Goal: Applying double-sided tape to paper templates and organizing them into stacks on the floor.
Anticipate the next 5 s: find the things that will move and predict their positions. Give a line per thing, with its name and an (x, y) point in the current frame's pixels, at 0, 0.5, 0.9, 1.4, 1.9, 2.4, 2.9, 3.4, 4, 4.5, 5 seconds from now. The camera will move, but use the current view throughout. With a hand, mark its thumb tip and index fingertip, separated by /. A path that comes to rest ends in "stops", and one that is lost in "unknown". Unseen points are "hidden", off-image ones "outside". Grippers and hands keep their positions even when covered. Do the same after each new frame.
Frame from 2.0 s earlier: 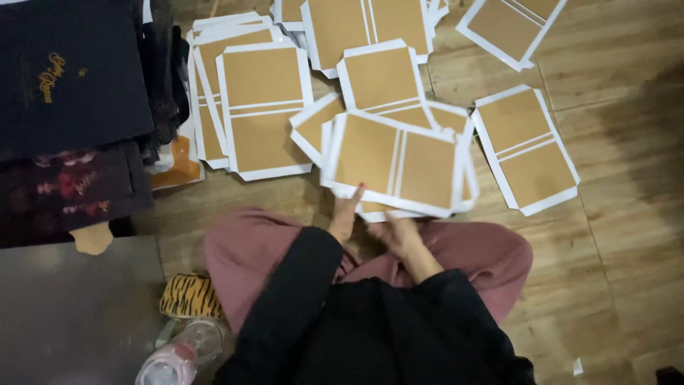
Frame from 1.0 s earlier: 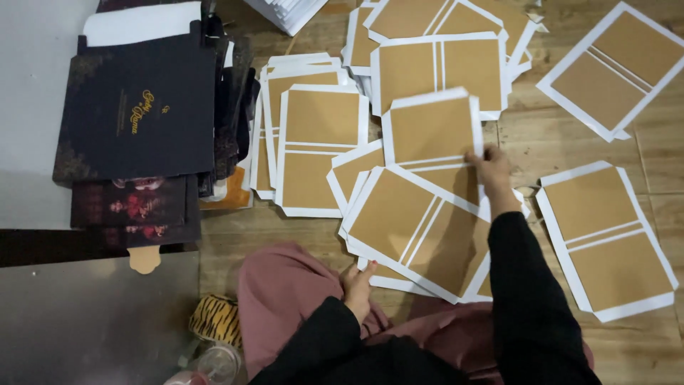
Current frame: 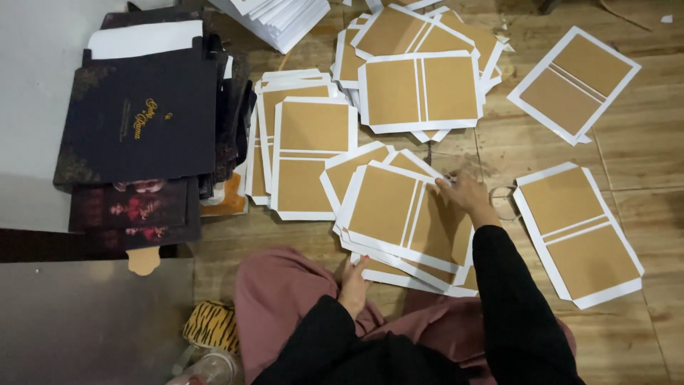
stack of brown and white paper templates: (409, 219) (413, 220) (479, 214) (458, 248) (435, 227) (396, 242) (395, 239) (407, 216) (402, 218) (409, 222) (410, 227)
left hand: (370, 256)/(360, 250) (376, 253)/(364, 237) (399, 242)/(390, 219) (400, 269)/(397, 257) (362, 257)/(356, 242) (360, 268)/(355, 271) (357, 260)/(349, 259) (375, 239)/(348, 222) (361, 241)/(338, 236) (368, 253)/(351, 247) (369, 249)/(357, 245)
right hand: (438, 182)/(453, 179) (451, 222)/(459, 200) (485, 241)/(508, 218) (444, 265)/(467, 241) (490, 242)/(505, 199) (440, 246)/(466, 225) (416, 215)/(435, 198) (441, 208)/(456, 201) (430, 218)/(450, 221) (427, 224)/(447, 219) (428, 230)/(444, 222)

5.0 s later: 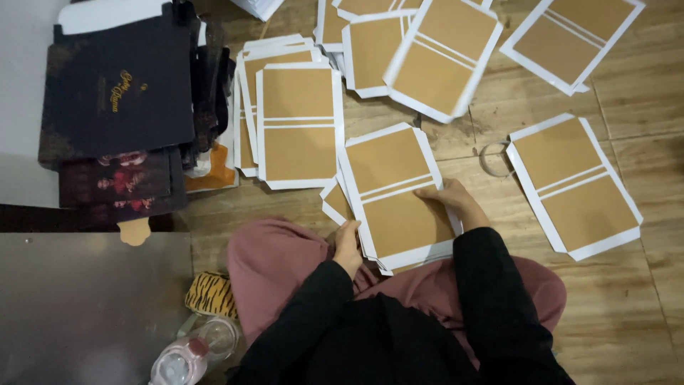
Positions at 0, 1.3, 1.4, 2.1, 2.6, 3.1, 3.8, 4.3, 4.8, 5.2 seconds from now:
stack of brown and white paper templates: (398, 195) (433, 180) (424, 183) (428, 146) (398, 235) (382, 240) (382, 231) (357, 237) (346, 264) (349, 261)
brown and white paper template: hidden hidden hidden (382, 250) (382, 250) (382, 250) (382, 250) (382, 250) (373, 213) (386, 236)
left hand: (359, 219)/(348, 217) (375, 206)/(376, 204) (370, 202)/(372, 206) (385, 210)/(370, 206) (361, 256)/(344, 212) (351, 246)/(353, 231) (356, 244)/(358, 229) (357, 242)/(362, 232) (348, 268)/(352, 267) (357, 257)/(360, 256)
right hand: (415, 194)/(432, 187) (462, 174)/(474, 157) (455, 184)/(467, 168) (462, 193)/(486, 167) (420, 239)/(407, 218) (427, 248)/(433, 224) (506, 222)/(471, 200) (486, 203)/(467, 199) (408, 208)/(437, 199) (467, 173)/(485, 154)

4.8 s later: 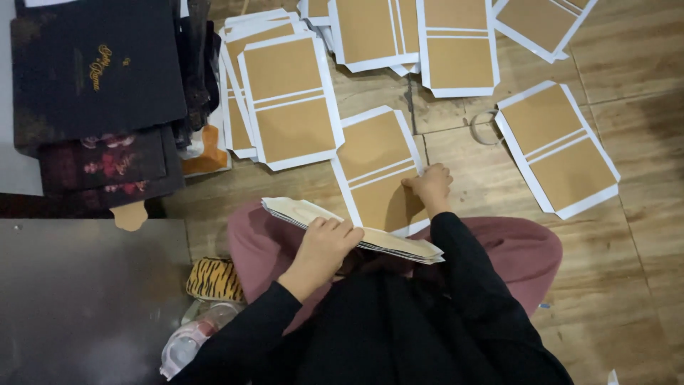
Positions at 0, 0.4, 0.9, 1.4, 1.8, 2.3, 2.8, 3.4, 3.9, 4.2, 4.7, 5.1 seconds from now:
stack of brown and white paper templates: (353, 232) (356, 229) (363, 215) (367, 215) (371, 191) (391, 182) (392, 187) (387, 193) stops
brown and white paper template: (379, 173) (417, 154) hidden hidden hidden hidden hidden hidden hidden hidden hidden hidden
roll of double-sided tape: (487, 127) (487, 127) (487, 127) (487, 127) (487, 127) (487, 127) (487, 127) (427, 132) (202, 237) (203, 261) (250, 206) (250, 206)
brown and white paper template: (457, 33) (457, 33) (457, 33) (457, 33) (457, 33) (457, 33) (457, 33) (457, 33) (457, 33) (457, 33) (442, 39) (426, 33)
left hand: (356, 234)/(359, 234) (364, 223)/(367, 221) (363, 218)/(376, 183) (306, 219)/(299, 200) (312, 207)/(294, 195) (334, 205)/(321, 191) (344, 200)/(329, 189) (343, 186)/(341, 179) (212, 233)/(207, 230) (205, 246)/(197, 255) (255, 212)/(250, 208) (255, 212)/(251, 208)
right hand: (403, 183)/(430, 173) (461, 139)/(477, 118) (398, 208)/(381, 208) (430, 230)/(441, 190) (428, 208)/(445, 195) (440, 201)/(456, 184) (475, 163)/(485, 149) (429, 153)/(425, 156) (367, 156)/(367, 144) (407, 110)/(421, 96) (436, 91)/(440, 78) (406, 80)/(420, 56)

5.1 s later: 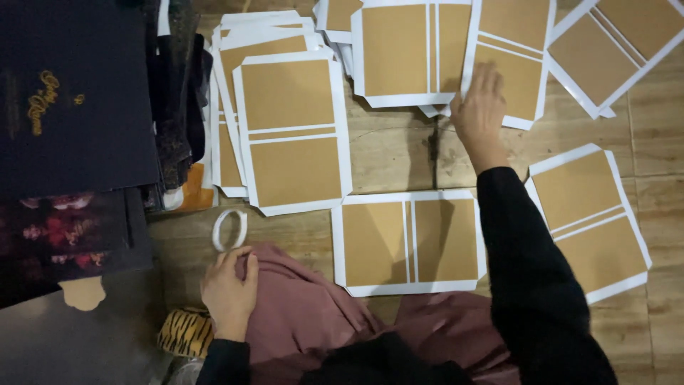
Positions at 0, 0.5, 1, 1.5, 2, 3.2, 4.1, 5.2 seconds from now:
brown and white paper template: (509, 48) (507, 15) (405, 58) (408, 49) (416, 5) (483, 15) stops
bunch of brown and white paper templates: hidden hidden hidden hidden hidden (408, 111) (407, 210) (452, 269)
left hand: (253, 257)/(247, 249) (253, 259)/(247, 253) (256, 255)/(249, 250) (255, 253)/(250, 249) (255, 251)/(252, 247) (272, 246)/(272, 243) (357, 217)/(342, 205) (362, 289)/(359, 260)
right hand: (457, 93)/(485, 66) (514, 73)/(519, 48) (412, 133)/(423, 80) (419, 91)/(418, 61) (406, 44)/(416, 11) (443, 133)/(432, 109) (456, 219)/(486, 207) (542, 271)/(565, 241)

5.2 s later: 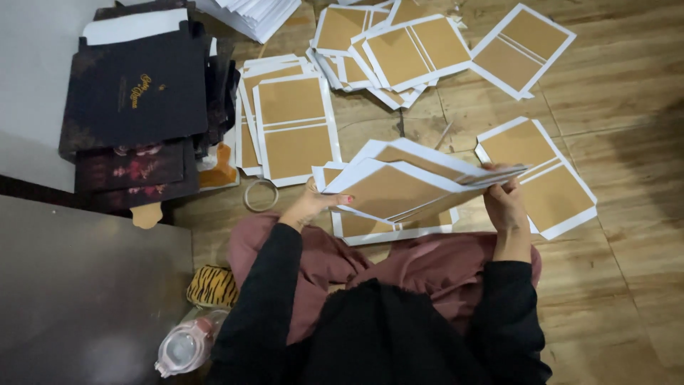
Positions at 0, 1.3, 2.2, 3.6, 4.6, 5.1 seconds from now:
bunch of brown and white paper templates: (417, 187) (398, 185) (402, 184) (394, 197) (392, 190) (392, 190)
left hand: (351, 203)/(347, 182) (349, 193)/(331, 176) (354, 198)/(341, 185) (348, 209)/(329, 192) (393, 228)/(388, 189) (393, 230)/(387, 190)
right hand: (488, 186)/(497, 162) (463, 193)/(475, 173) (462, 194)/(474, 165) (441, 202)/(457, 190) (383, 108)/(395, 79) (394, 81)/(395, 63)

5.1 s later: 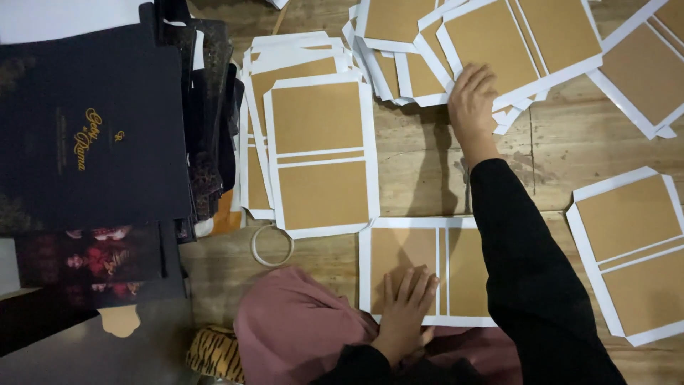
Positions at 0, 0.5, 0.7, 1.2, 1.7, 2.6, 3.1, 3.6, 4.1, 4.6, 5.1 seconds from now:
bunch of brown and white paper templates: (470, 59) (498, 103) (441, 266) (421, 251) (420, 249) (418, 261) (410, 273) (426, 305) (459, 340) outside outside
left hand: (433, 328)/(435, 279) (428, 331)/(420, 283) (324, 283)/(348, 267) (350, 263)/(331, 239) (393, 194)/(381, 182) (398, 222)/(389, 196) (399, 230)/(377, 207) (413, 291)/(408, 265) (430, 345)/(438, 332) outside/(356, 379) (330, 368)/(326, 361)
right hand: (467, 91)/(476, 65) (489, 130)/(496, 104) (409, 292)/(417, 282) (496, 258)/(519, 254) (484, 279)/(512, 266) (424, 327)/(429, 303) (440, 331)/(436, 313) (418, 337)/(421, 315) (464, 352)/(506, 341) outside outside

